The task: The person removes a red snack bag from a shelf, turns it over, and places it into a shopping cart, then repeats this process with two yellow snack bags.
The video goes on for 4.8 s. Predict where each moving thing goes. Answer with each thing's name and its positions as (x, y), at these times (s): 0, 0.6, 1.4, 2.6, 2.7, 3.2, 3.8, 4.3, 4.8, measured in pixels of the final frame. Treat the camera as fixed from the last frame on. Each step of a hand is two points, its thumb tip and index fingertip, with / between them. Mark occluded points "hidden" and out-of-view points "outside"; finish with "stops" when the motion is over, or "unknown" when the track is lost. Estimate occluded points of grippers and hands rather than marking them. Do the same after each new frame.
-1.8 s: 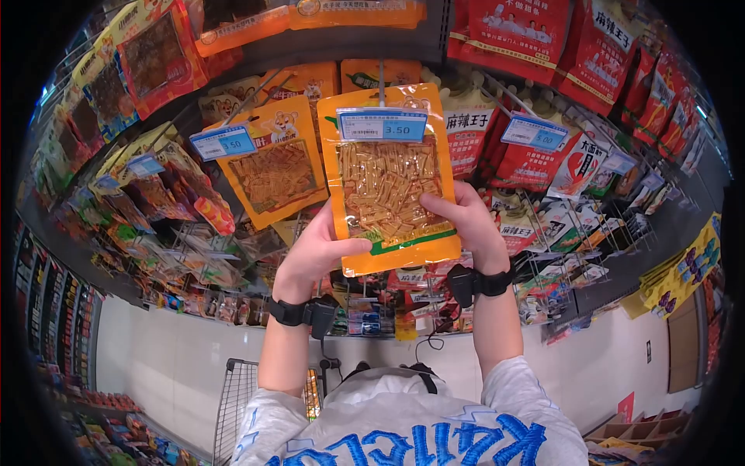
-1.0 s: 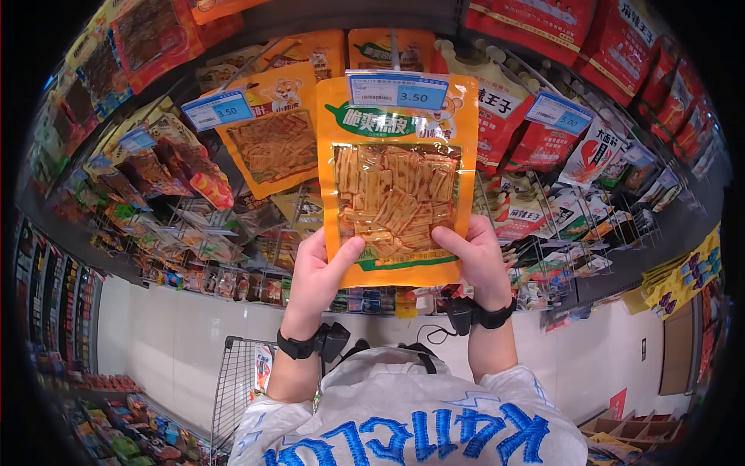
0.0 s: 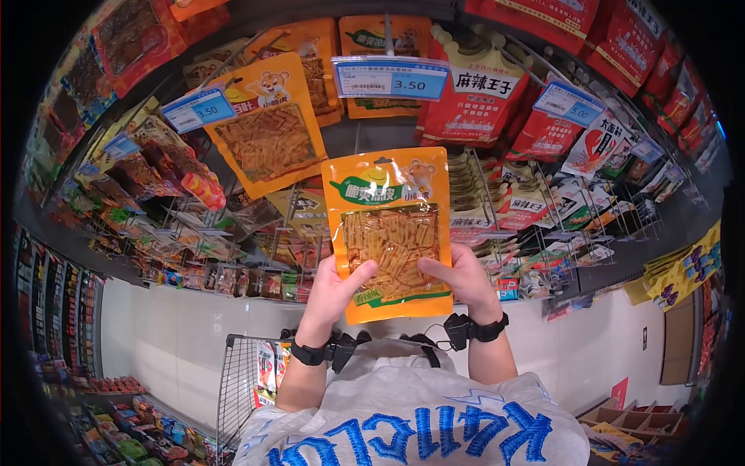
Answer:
yellow snack bag with green label: (389, 235) (425, 224) (401, 229) (425, 230) (414, 220) (414, 222) (419, 289) (418, 268) (403, 274)
left hand: (371, 263)/(375, 253) (411, 285)/(391, 241) (378, 250)/(385, 244) (402, 258)/(404, 244) (398, 250)/(398, 238) (400, 246)/(396, 229) (413, 279)/(401, 264) (413, 288)/(395, 257) (349, 314)/(378, 295)
right hand: (421, 265)/(414, 255) (446, 266)/(434, 248) (447, 252)/(444, 230) (430, 281)/(415, 264) (442, 268)/(428, 251) (456, 252)/(450, 247) (474, 268)/(468, 253) (479, 282)/(474, 249) (488, 282)/(449, 282)

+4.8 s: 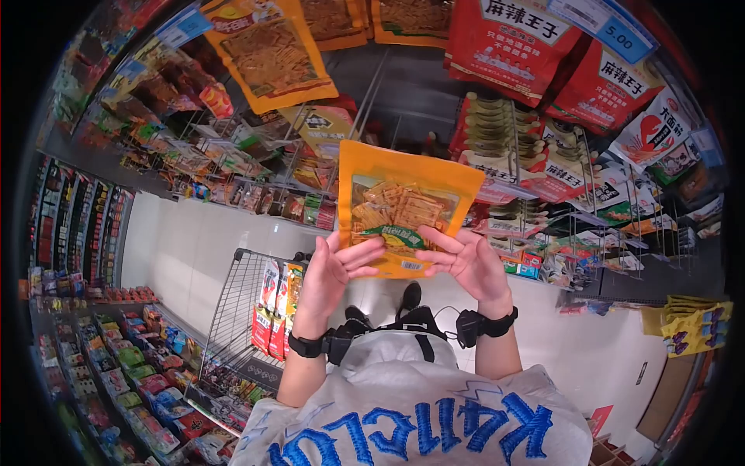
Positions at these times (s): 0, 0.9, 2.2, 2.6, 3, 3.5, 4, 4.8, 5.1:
yellow snack bag with green label: (402, 210) (229, 367) (282, 294) (285, 292) (291, 287) stops
left hand: (316, 235)/(360, 224) (217, 383)/(206, 368) (270, 315)/(272, 312) (274, 325)/(274, 319) (255, 343)/(254, 334) (253, 354)/(254, 346) (256, 312)/(259, 301) (303, 194)/(309, 183) (281, 167)/(286, 155)
right hand: (484, 239)/(438, 226) (213, 351)/(198, 322) (278, 278)/(281, 276) (292, 278)/(291, 273) (276, 296)/(277, 292) (274, 316)/(275, 310) (273, 283)/(273, 274) (351, 212)/(342, 199) (339, 180)/(329, 172)

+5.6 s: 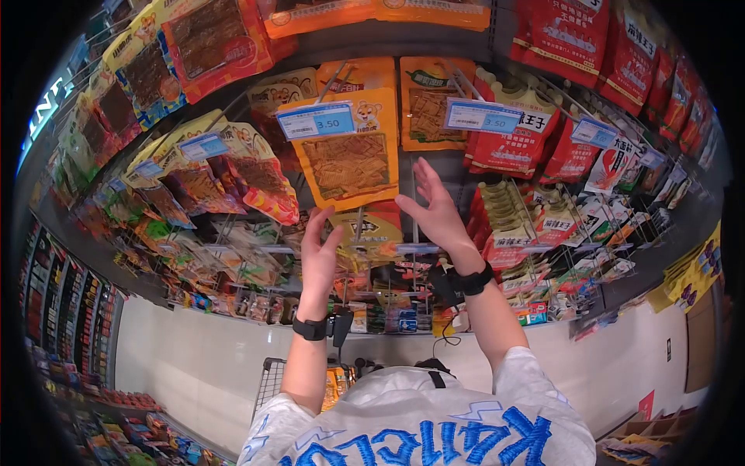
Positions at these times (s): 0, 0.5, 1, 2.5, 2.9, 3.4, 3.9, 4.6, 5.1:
yellow snack bag with red label: (347, 154) (353, 163) (346, 187) (421, 265) (390, 266) (387, 248) (395, 243) (364, 241) (388, 253)
left hand: (338, 229)/(330, 209) (328, 221)/(316, 202) (310, 223)/(311, 205) (400, 297)/(387, 266) (385, 294)/(389, 276) (363, 278)/(368, 264) (373, 282)/(365, 268) (364, 299)/(356, 259) (354, 303)/(364, 275)
right hand: (400, 197)/(424, 158) (382, 194)/(377, 184) (389, 211)/(378, 204) (422, 281)/(411, 256) (410, 260)/(412, 238) (422, 262)/(417, 246) (424, 261)/(417, 252) (403, 293)/(390, 266) (411, 270)/(410, 252)

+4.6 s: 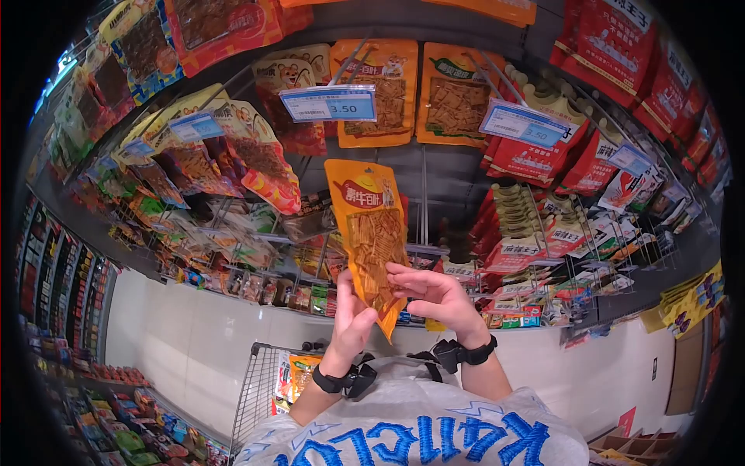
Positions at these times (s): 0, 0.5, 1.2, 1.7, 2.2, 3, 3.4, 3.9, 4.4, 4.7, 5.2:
yellow snack bag with red label: (371, 245) (397, 258) (400, 262) (400, 315) (398, 320) (399, 303) (404, 325) (361, 327) (293, 409) (244, 417) (235, 441)
left hand: (368, 312)/(361, 262) (355, 310)/(367, 279) (380, 293)/(373, 271) (371, 301)/(366, 287) (370, 318)/(361, 300) (338, 307)/(346, 281) (336, 332)/(365, 303) (325, 358)/(341, 350) (248, 429)/(249, 409) outside/(225, 447) outside/(231, 461)
right hand: (410, 306)/(398, 275) (420, 281)/(419, 259) (426, 286)/(424, 273) (420, 307)/(424, 288) (414, 320)/(419, 299) (455, 290)/(437, 265) (477, 319)/(447, 280) (416, 316)/(400, 321) (310, 401)/(299, 395) (260, 430)/(252, 420) (223, 426)/(215, 403)

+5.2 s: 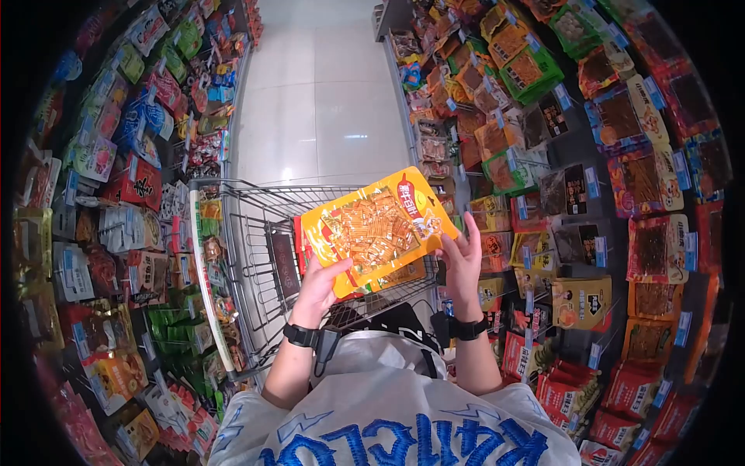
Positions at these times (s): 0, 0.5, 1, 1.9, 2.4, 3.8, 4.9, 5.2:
yellow snack bag with red label: (377, 231) (382, 229) (384, 220) (402, 168) stops
wire shopping cart: (297, 268) (297, 268) (297, 268) (297, 268) (321, 255) (342, 188) (371, 169) (374, 181)
left hand: (352, 262)/(347, 236) (356, 248)/(352, 237) (358, 242)/(356, 237) (377, 269)/(375, 257) (315, 343)/(313, 332) (315, 262)/(311, 258) (365, 236)/(368, 215) (369, 227)/(365, 225)
right hand: (445, 236)/(463, 214) (410, 236)/(407, 233) (408, 230)/(407, 227) (410, 264)/(409, 262) (416, 302)/(428, 285) (418, 242)/(427, 225) (453, 341)/(457, 329) (500, 338)/(508, 324)

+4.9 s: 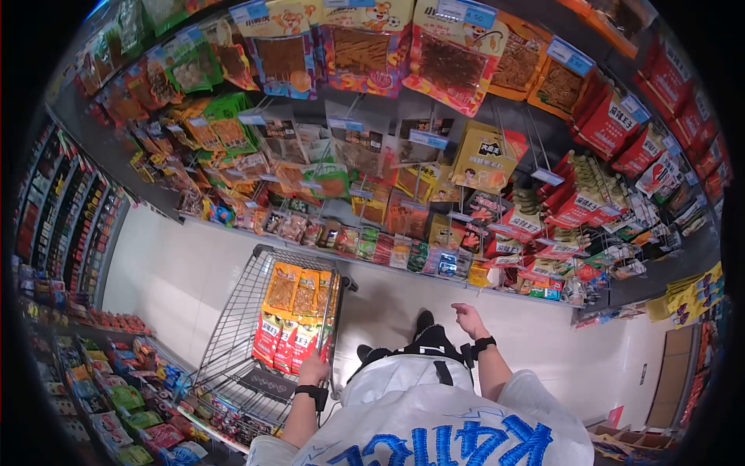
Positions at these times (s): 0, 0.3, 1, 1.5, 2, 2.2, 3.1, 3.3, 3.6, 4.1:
yellow snack bag with red label: (517, 61) (517, 61) (517, 61) (515, 57) (508, 57) (510, 60) (549, 113) (545, 117) (541, 127) (532, 185)
wire shopping cart: (274, 338) (283, 337) (401, 247) stops
left hand: (328, 364)/(313, 351) (324, 355)/(321, 355) (527, 177)/(528, 165) (507, 88)/(491, 74) (501, 85)/(492, 77) (506, 86)/(494, 81) (550, 133)/(544, 115) (541, 146)/(531, 122) (537, 161)/(527, 131) (519, 184)/(518, 184)
right hand: (459, 317)/(451, 306) (473, 280)/(464, 265) (573, 190)/(566, 176) (547, 91)/(546, 84) (536, 84)/(542, 76) (537, 85)/(546, 81) (586, 131)/(585, 124) (582, 153)/(579, 144) (578, 165)/(576, 153) (551, 199)/(543, 193)

